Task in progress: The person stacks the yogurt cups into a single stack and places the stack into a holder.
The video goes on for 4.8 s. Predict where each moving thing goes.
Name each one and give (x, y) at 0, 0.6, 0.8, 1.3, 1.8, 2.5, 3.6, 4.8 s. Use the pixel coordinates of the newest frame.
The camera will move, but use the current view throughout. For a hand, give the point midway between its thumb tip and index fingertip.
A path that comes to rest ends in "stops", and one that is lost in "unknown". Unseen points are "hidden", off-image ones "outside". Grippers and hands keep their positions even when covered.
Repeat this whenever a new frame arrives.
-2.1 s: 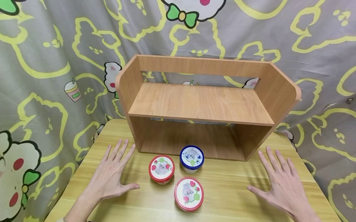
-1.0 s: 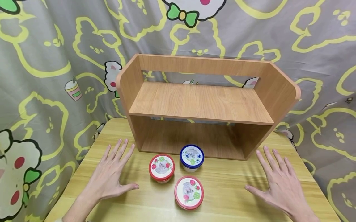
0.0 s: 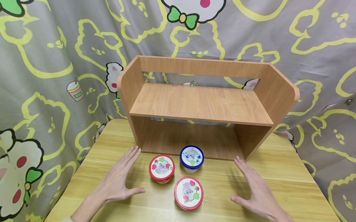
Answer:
red-lidded strawberry yogurt cup: (161, 169) (161, 169) (161, 169) (161, 169) (161, 169) (162, 169) (161, 168) (154, 165)
left hand: (142, 172) (143, 169) (146, 169) (151, 171) (154, 170) (157, 170) (160, 170) (153, 165)
right hand: (234, 181) (223, 185) (218, 187) (207, 191) (199, 194) (196, 194) stops

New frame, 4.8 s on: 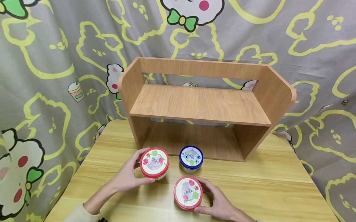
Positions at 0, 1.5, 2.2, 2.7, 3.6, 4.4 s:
red-lidded strawberry yogurt cup: (154, 164) (169, 173) (178, 178) (185, 183) (189, 185) (189, 185)
left hand: (153, 165) (168, 174) (176, 179) (183, 184) (187, 186) (178, 189)

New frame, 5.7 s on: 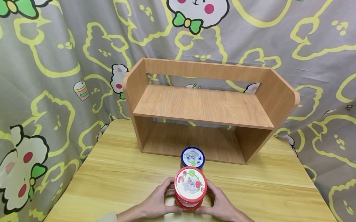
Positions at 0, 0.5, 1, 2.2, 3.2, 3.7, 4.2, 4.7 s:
blue-lidded blueberry yogurt cup: (192, 157) (192, 157) (192, 157) (192, 157) (192, 157) (193, 158) (195, 158) (203, 159)

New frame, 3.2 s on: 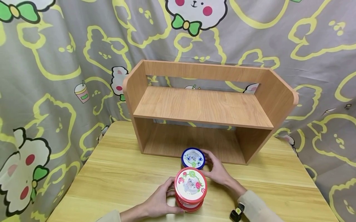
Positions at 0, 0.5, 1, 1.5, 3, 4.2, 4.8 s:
blue-lidded blueberry yogurt cup: (193, 158) (193, 158) (195, 158) (203, 159) (218, 157) (215, 159) (204, 167)
right hand: (199, 161) (197, 161) (200, 161) (208, 161) (224, 159) (223, 159) (211, 166)

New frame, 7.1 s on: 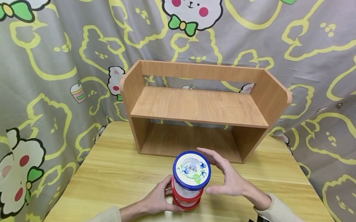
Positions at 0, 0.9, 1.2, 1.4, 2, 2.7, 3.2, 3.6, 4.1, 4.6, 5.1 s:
red-lidded strawberry yogurt cup: (187, 195) (187, 195) (187, 195) (187, 195) (187, 195) (187, 195) (187, 195) (188, 194) (183, 188) (179, 177) (179, 170)
red-lidded strawberry yogurt cup: (186, 207) (186, 207) (186, 207) (186, 207) (186, 207) (186, 207) (186, 207) (186, 206) (181, 199) (178, 188) (178, 181)
blue-lidded blueberry yogurt cup: (191, 172) (191, 172) (191, 172) (191, 172) (191, 172) (191, 172) (191, 172) (190, 170) (183, 163) (177, 152) (178, 144)
left hand: (183, 192) (184, 193) (183, 193) (183, 193) (184, 193) (184, 192) (184, 193) (182, 192) (178, 184) (174, 173) (173, 166)
right hand: (203, 169) (244, 150) (257, 147) (262, 147) (271, 144) (266, 138) stops

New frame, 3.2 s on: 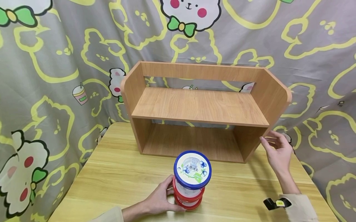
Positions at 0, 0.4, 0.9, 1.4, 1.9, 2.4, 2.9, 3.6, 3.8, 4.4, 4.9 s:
red-lidded strawberry yogurt cup: (189, 194) (187, 192) (182, 186) (177, 176) (177, 168) (178, 162) (181, 152) (185, 135) (187, 129) (189, 111) (190, 97)
red-lidded strawberry yogurt cup: (189, 207) (187, 206) (183, 199) (179, 188) (178, 181) (179, 175) (182, 167) (185, 155) (187, 150) (189, 135) (190, 122)
blue-lidded blueberry yogurt cup: (192, 171) (191, 170) (184, 162) (178, 152) (178, 144) (180, 136) (183, 122) (188, 101) (191, 94) (192, 71) (194, 57)
left hand: (185, 192) (184, 191) (179, 183) (175, 173) (174, 166) (174, 160) (177, 152) (180, 140) (182, 136) (184, 120) (185, 108)

